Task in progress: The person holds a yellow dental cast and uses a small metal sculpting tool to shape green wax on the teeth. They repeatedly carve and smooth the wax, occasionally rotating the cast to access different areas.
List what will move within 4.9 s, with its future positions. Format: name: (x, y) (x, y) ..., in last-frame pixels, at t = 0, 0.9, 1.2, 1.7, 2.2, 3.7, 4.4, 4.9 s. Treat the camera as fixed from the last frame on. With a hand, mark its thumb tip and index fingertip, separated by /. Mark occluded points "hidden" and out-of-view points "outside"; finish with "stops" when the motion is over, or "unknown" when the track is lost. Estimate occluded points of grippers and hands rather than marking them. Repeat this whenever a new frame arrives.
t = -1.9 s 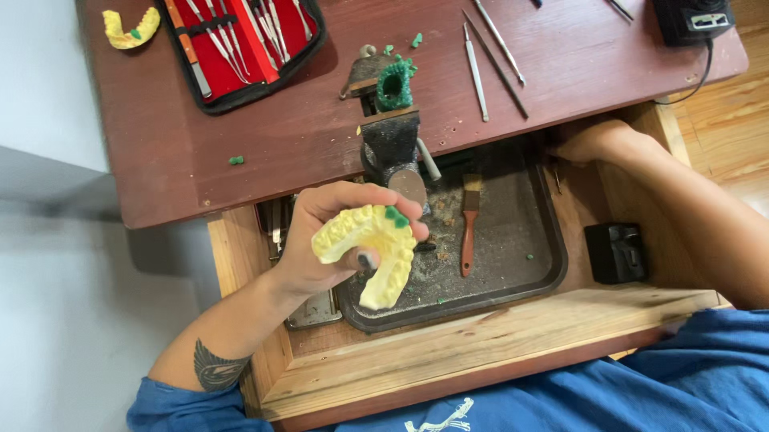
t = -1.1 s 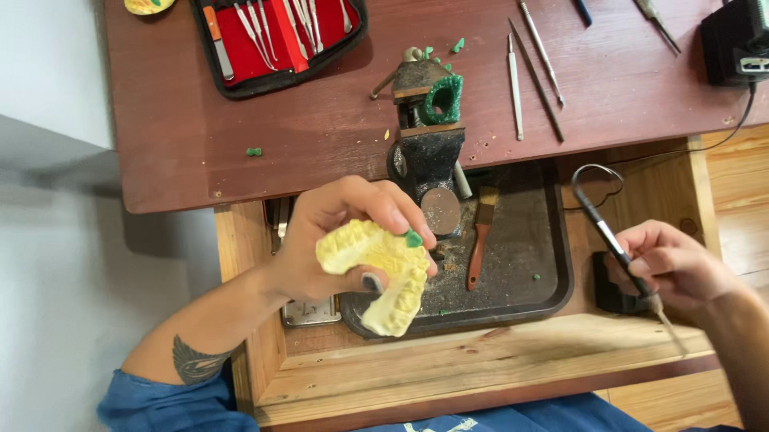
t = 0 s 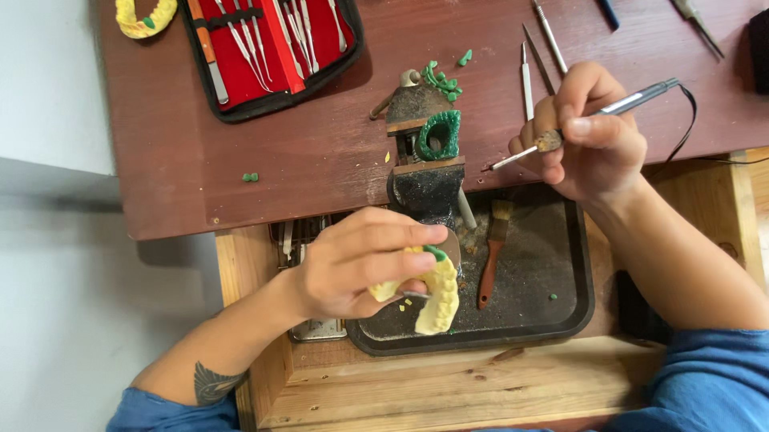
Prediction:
yellow dental cast with green wax: (433, 278) (430, 287) (411, 287) (416, 287) (418, 285) (414, 279) stops
corded wax sculpting pen with metal tip: (582, 124) (558, 136) (556, 136) (555, 136) (556, 137) (534, 217) (532, 215) (531, 212)
left hand: (422, 287)/(428, 260) (421, 281)/(419, 268) (402, 281)/(411, 257) (409, 274)/(415, 261) (414, 267)/(414, 259) (407, 279)/(402, 262) stops
right hand: (570, 128)/(571, 122) (539, 147)/(545, 130) (537, 145)/(542, 133) (537, 143)/(544, 130) (539, 145)/(545, 132) (502, 243)/(507, 223) (500, 239)/(505, 220) (500, 237)/(505, 217)

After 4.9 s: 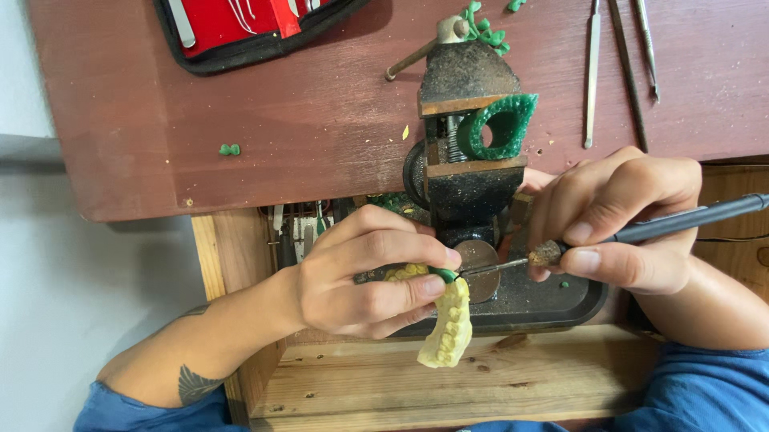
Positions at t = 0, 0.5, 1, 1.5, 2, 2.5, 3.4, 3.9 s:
yellow dental cast with green wax: (451, 310) (449, 309) (448, 309) (448, 309) (444, 309) (442, 310) (416, 310) (413, 307)
corded wax sculpting pen with metal tip: (622, 238) (621, 240) (620, 239) (621, 239) (619, 238) (623, 235) (663, 126) (647, 135)
left hand: (438, 302)/(434, 289) (440, 302)/(436, 289) (438, 302)/(434, 288) (441, 299)/(434, 290) (436, 297)/(430, 288) (430, 299)/(429, 286) (426, 293)/(431, 275) (432, 295)/(435, 270)
right hand: (569, 264)/(582, 240) (565, 264)/(579, 241) (566, 265)/(578, 241) (564, 266)/(578, 243) (563, 263)/(575, 243) (568, 260)/(582, 237) (645, 142)/(661, 116) (629, 152)/(646, 124)

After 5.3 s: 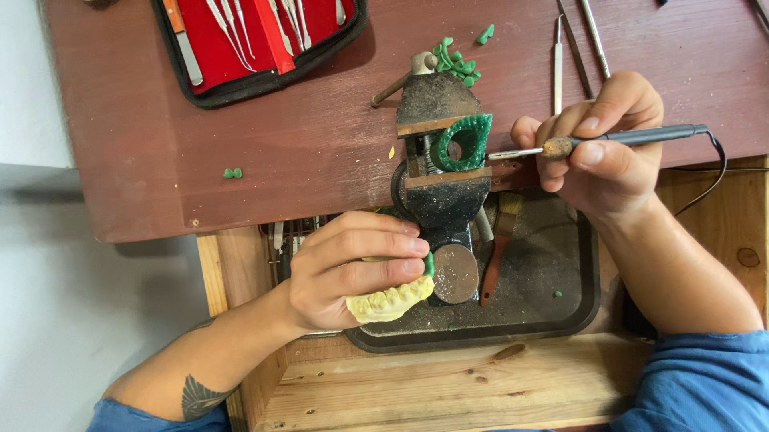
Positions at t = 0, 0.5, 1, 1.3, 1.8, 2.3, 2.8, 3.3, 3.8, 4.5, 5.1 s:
corded wax sculpting pen with metal tip: (597, 142) (613, 144) (576, 236) (576, 244) (576, 250) (574, 251) (573, 250) (574, 249) (574, 248) stops
left hand: (413, 289)/(417, 264) (411, 292)/(414, 267) (396, 289)/(415, 270) (394, 288)/(415, 272) (398, 290)/(414, 270) (401, 289)/(414, 271) (404, 287)/(414, 271) (398, 289)/(414, 272) stops
right hand: (581, 153)/(594, 133) (604, 158)/(608, 134) (548, 272)/(547, 245) (542, 274)/(553, 246) (539, 278)/(552, 252) (538, 279)/(550, 255) (534, 280)/(550, 253) (538, 279)/(549, 253) (540, 274)/(550, 249) (537, 276)/(549, 247) (534, 270)/(546, 243)

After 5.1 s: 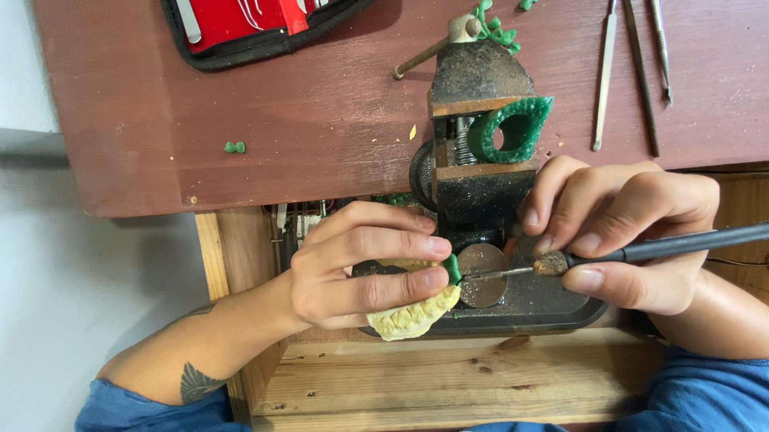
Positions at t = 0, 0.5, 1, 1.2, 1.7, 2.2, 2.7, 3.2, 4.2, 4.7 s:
yellow dental cast with green wax: (419, 314) (420, 314) (418, 309) (414, 296) (407, 279) (398, 248) (381, 277) (392, 282) (402, 278) (403, 278)
corded wax sculpting pen with metal tip: (625, 253) (626, 253) (635, 249) (636, 253) (638, 253) (644, 244) (632, 289) (621, 294) (619, 289) (618, 287)
left hand: (419, 294)/(439, 277) (424, 292)/(442, 278) (417, 301)/(438, 274) (419, 285)/(441, 269) (427, 292)/(435, 258) (402, 287)/(373, 219) (423, 308)/(385, 291) (429, 309)/(405, 298) (436, 314)/(416, 298) (436, 313)/(417, 299)
right hand: (576, 281)/(592, 252) (578, 279)/(595, 250) (589, 275)/(603, 250) (589, 278)/(605, 251) (592, 281)/(607, 250) (595, 272)/(611, 241) (581, 313)/(599, 285) (565, 314)/(587, 287) (564, 307)/(585, 285) (560, 304)/(582, 281)

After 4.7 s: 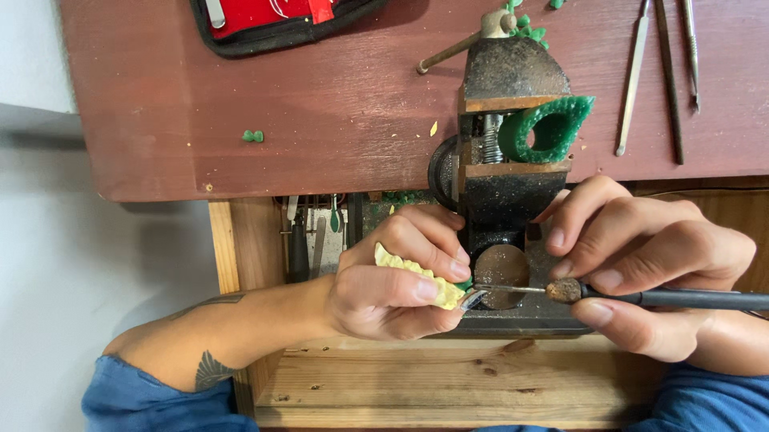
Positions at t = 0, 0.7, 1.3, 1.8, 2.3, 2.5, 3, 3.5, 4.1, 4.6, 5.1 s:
yellow dental cast with green wax: (423, 276) (423, 276) (424, 276) (425, 276) (424, 276) (424, 275) (424, 276) (423, 275) (433, 291) (431, 325) (434, 327)
corded wax sculpting pen with metal tip: (646, 295) (647, 290) (650, 285) (650, 284) (650, 281) (650, 277) (645, 275) (646, 272) (661, 266) (723, 185) (743, 153)
left hand: (455, 313)/(437, 298) (456, 314)/(437, 298) (456, 314)/(437, 298) (456, 314)/(441, 299) (457, 313)/(435, 296) (458, 309)/(436, 296) (457, 312)/(439, 298) (456, 311)/(438, 295) (453, 312)/(429, 291) (449, 294)/(415, 333) (448, 286)/(422, 316)
right hand: (583, 310)/(607, 288) (592, 306)/(608, 282) (594, 303)/(610, 275) (593, 302)/(613, 277) (594, 298)/(610, 274) (594, 295)/(617, 268) (592, 294)/(613, 267) (590, 289)/(611, 266) (606, 284)/(621, 259) (688, 202)/(693, 171) (705, 164)/(711, 138)

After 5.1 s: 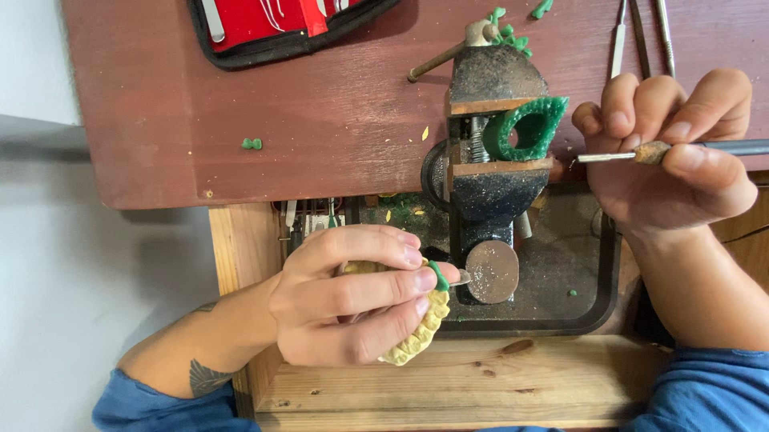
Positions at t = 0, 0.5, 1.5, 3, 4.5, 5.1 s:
yellow dental cast with green wax: (427, 319) (444, 318) (453, 318) (454, 313) (453, 306) (452, 307)
corded wax sculpting pen with metal tip: (711, 149) (683, 147) (673, 151) (661, 246) (632, 262) (635, 259)
left hand: (439, 280)/(415, 308) (436, 299)/(437, 300) (442, 307)/(442, 306) (446, 301)/(435, 302) (440, 293)/(438, 299) (438, 294)/(436, 300)
right hand: (678, 160)/(682, 136) (663, 158)/(680, 133) (650, 163)/(667, 138) (611, 272)/(634, 247) (580, 288)/(602, 263) (581, 286)/(605, 259)

